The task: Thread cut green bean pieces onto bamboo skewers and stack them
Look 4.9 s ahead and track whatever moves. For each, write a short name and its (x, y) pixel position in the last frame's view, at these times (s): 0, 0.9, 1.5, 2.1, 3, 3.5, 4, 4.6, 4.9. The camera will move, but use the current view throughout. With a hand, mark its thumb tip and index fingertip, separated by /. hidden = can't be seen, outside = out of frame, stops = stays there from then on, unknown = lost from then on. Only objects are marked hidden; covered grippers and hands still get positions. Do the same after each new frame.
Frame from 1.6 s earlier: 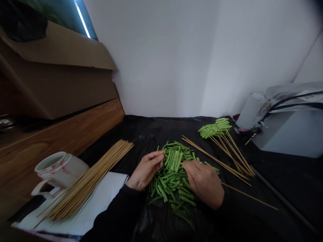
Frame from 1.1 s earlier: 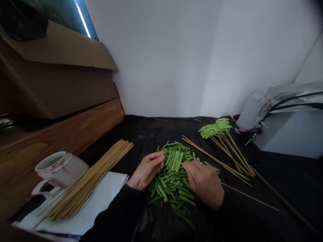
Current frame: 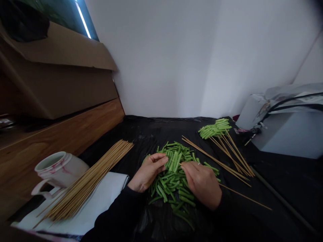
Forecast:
bamboo skewer full of green beans: (200, 173) (210, 143) (223, 145) stops
thin bamboo skewer: (214, 159) (214, 159) (214, 159) (214, 159) (215, 156) (222, 143) (224, 145) (227, 145) (217, 152)
cut green bean piece: (168, 159) (185, 125) hidden hidden hidden hidden hidden hidden hidden
left hand: (169, 159)/(169, 158) (162, 151)/(163, 148) (164, 153)/(165, 150) (164, 153)/(165, 151) (164, 153)/(164, 151) (165, 153)/(165, 152) (174, 164)/(178, 160) (170, 156)/(170, 158) (166, 152)/(166, 156)
right hand: (186, 168)/(181, 170) (213, 146)/(208, 144) (229, 147)/(224, 142) (212, 148)/(209, 147) (211, 152)/(210, 154) (217, 146)/(209, 138) (211, 149)/(202, 141) (197, 158)/(195, 159) (189, 166)/(187, 165)

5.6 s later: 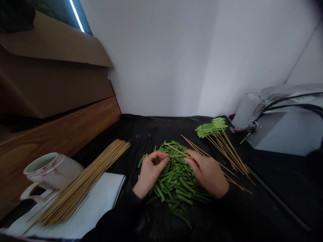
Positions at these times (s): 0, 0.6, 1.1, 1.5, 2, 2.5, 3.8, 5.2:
thin bamboo skewer: (203, 165) (198, 168) (204, 172) (211, 173) (212, 174) (211, 175) (203, 178) (206, 183)
cut green bean piece: hidden hidden (159, 150) (161, 151) (163, 154) (163, 155) (167, 160) (171, 160)
left hand: (171, 160)/(169, 157) (174, 165)/(177, 163) (161, 153)/(161, 151) (163, 155)/(163, 152) (164, 156)/(164, 153) (164, 156)/(165, 154) (168, 161)/(169, 159) (173, 164)/(173, 165)
right hand: (188, 160)/(184, 153) (181, 166)/(180, 163) (185, 166)/(179, 158) (186, 167)/(180, 161) (186, 166)/(180, 161) (186, 167)/(180, 162) (184, 169)/(179, 170) (184, 170)/(179, 173)

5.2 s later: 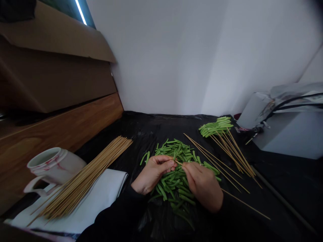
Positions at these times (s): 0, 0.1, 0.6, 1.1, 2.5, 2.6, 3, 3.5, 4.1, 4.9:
thin bamboo skewer: (211, 183) (211, 183) (207, 181) (220, 176) (211, 173) (210, 173) (214, 176) (214, 176) (213, 179) (212, 179)
cut green bean piece: (175, 158) (175, 158) (178, 162) (185, 156) (179, 155) (178, 155) (178, 157) (178, 157) (178, 160) (177, 161)
cut green bean piece: hidden hidden hidden hidden (163, 150) (163, 150) (164, 150) (165, 151) (166, 154) (169, 156)
left hand: (176, 162)/(176, 163) (176, 162)/(175, 163) (179, 166)/(179, 166) (172, 164)/(170, 165) (164, 153)/(166, 149) (164, 153)/(165, 148) (165, 153)/(166, 150) (165, 154)/(167, 151) (168, 157)/(169, 154) (170, 160)/(171, 159)
right hand: (187, 169)/(182, 172) (186, 169)/(182, 172) (184, 169)/(181, 173) (192, 161)/(189, 163) (191, 165)/(183, 157) (190, 166)/(182, 159) (190, 167)/(182, 160) (190, 167)/(182, 160) (189, 168)/(182, 165) (188, 168)/(182, 169)

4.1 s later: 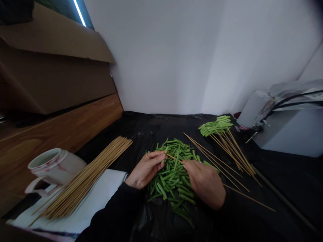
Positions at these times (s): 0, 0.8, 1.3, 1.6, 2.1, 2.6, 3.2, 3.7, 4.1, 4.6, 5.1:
thin bamboo skewer: (213, 178) (212, 178) (211, 181) (209, 180) (208, 183) (210, 181) (217, 172) (216, 172) (210, 174) (213, 175) (213, 175)
cut green bean piece: (177, 159) (177, 161) (176, 163) (177, 159) (175, 159) (178, 159) (185, 152) (184, 153) (180, 157) stops
cut green bean piece: (166, 153) (169, 156) (175, 162) (175, 159) (173, 159) (176, 159) (182, 152) (181, 152) (178, 156) stops
left hand: (167, 156)/(168, 154) (170, 159)/(170, 158) (174, 164)/(172, 163) (176, 161)/(177, 162) (174, 160)/(176, 165) (178, 162)/(177, 164) (165, 171)/(164, 170) (167, 161)/(166, 162) (163, 153)/(165, 150) stops
right hand: (189, 167)/(182, 165) (188, 167)/(182, 168) (186, 169)/(181, 171) (184, 167)/(181, 170) (185, 168)/(181, 174) (185, 167)/(183, 171) (192, 160)/(189, 159) (192, 161)/(187, 158) (189, 166)/(182, 159) stops

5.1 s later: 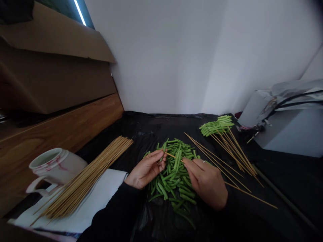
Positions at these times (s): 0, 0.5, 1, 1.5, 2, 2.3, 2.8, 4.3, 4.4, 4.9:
cut green bean piece: (164, 153) (164, 153) (166, 154) (167, 156) (168, 157) (169, 158) (172, 158) (178, 154) stops
left hand: (164, 154)/(166, 151) (165, 154)/(166, 152) (167, 156)/(168, 154) (169, 158)/(170, 156) (171, 159)/(171, 157) (171, 159)/(171, 158) (173, 161)/(173, 162) (168, 168)/(167, 169) (169, 168)/(168, 170) (166, 154)/(166, 152)
right hand: (190, 167)/(182, 161) (189, 168)/(182, 161) (189, 168)/(181, 164) (189, 169)/(181, 166) (189, 169)/(182, 164) (188, 169)/(181, 168) (187, 170)/(183, 174) (192, 163)/(186, 160) stops

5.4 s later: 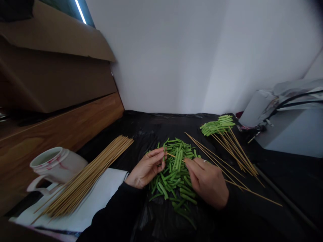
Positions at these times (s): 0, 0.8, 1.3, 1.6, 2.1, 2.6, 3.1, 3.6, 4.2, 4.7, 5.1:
thin bamboo skewer: (217, 175) (218, 176) (216, 178) (216, 179) (215, 182) (215, 181) (214, 181) (214, 182) (214, 180) (218, 173) (219, 173)
cut green bean piece: (181, 159) (181, 159) (180, 161) (180, 161) (179, 162) (180, 162) (181, 161) (180, 162) (180, 162) (186, 153) (186, 154)
cut green bean piece: (178, 159) (178, 159) (178, 160) (178, 161) (177, 161) (178, 161) (179, 161) (178, 162) (178, 161) (184, 152) (184, 154)
cut green bean piece: (176, 158) (176, 158) (176, 159) (176, 160) (175, 161) (176, 160) (177, 160) (176, 161) (176, 160) (182, 152) (182, 152)
cut green bean piece: (165, 153) (166, 153) (166, 155) (167, 155) (167, 156) (168, 156) (170, 157) (174, 160) (174, 160) (180, 151) (180, 151)
left hand: (165, 154)/(165, 149) (166, 155)/(166, 151) (167, 156)/(168, 152) (168, 156)/(168, 153) (169, 157)/(169, 154) (170, 157)/(169, 153) (171, 158)/(170, 156) (175, 162)/(173, 160) (176, 162)/(174, 160) (177, 163)/(176, 163) (184, 176)/(185, 172)
right hand: (190, 167)/(184, 161) (191, 168)/(184, 161) (190, 169)/(183, 165) (190, 169)/(183, 166) (188, 169)/(183, 170) (188, 168)/(185, 172) (188, 168)/(184, 173) (188, 168)/(182, 170) (188, 168)/(181, 168) (194, 161)/(189, 159) (194, 161)/(189, 159)

